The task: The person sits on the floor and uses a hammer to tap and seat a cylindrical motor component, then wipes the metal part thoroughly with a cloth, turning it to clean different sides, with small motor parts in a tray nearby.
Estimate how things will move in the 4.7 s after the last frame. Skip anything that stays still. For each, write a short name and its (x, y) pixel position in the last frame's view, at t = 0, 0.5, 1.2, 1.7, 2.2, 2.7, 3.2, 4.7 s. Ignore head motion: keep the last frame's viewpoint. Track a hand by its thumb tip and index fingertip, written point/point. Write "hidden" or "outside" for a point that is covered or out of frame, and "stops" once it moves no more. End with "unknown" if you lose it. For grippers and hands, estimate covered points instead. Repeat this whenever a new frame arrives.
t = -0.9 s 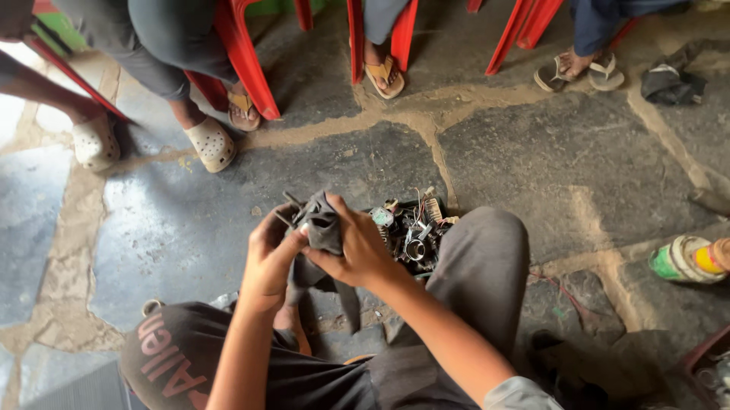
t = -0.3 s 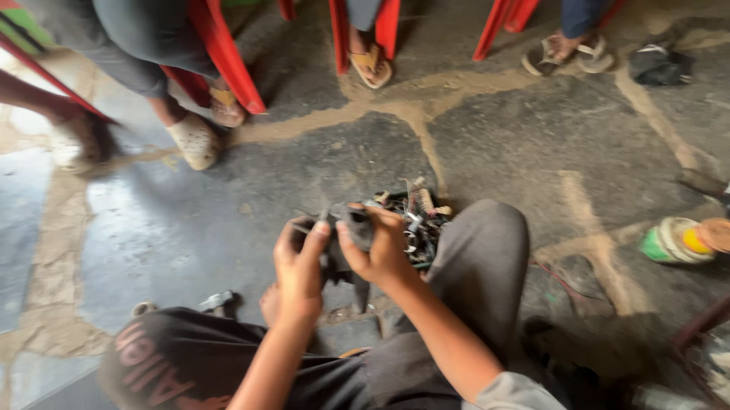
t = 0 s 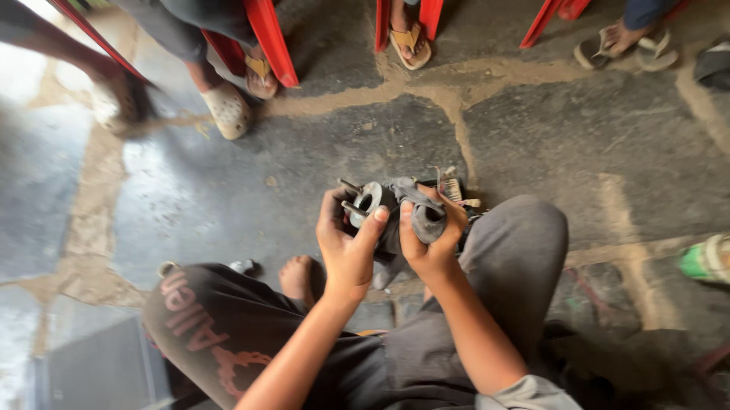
cylindrical metal motor housing with two bolts: (367, 205) (309, 196) (338, 220) (348, 231) (345, 219) (364, 215) (360, 216) (356, 233)
grey cloth rag: (417, 216) (445, 182) (381, 230) (407, 262) (445, 208) (431, 221) (405, 246) (408, 257)
left hand: (381, 211)/(363, 197) (335, 197)/(294, 180) (361, 235)/(310, 181) (378, 256)/(321, 187) (332, 195)/(323, 184) (381, 239)/(345, 185) (364, 232)/(339, 185) (353, 253)/(353, 198)
right hand: (406, 207)/(418, 192) (451, 188)/(472, 162) (362, 242)/(356, 187) (403, 280)/(388, 215) (478, 175)/(463, 164) (418, 253)/(435, 210) (380, 265)/(390, 231) (391, 274)/(394, 237)

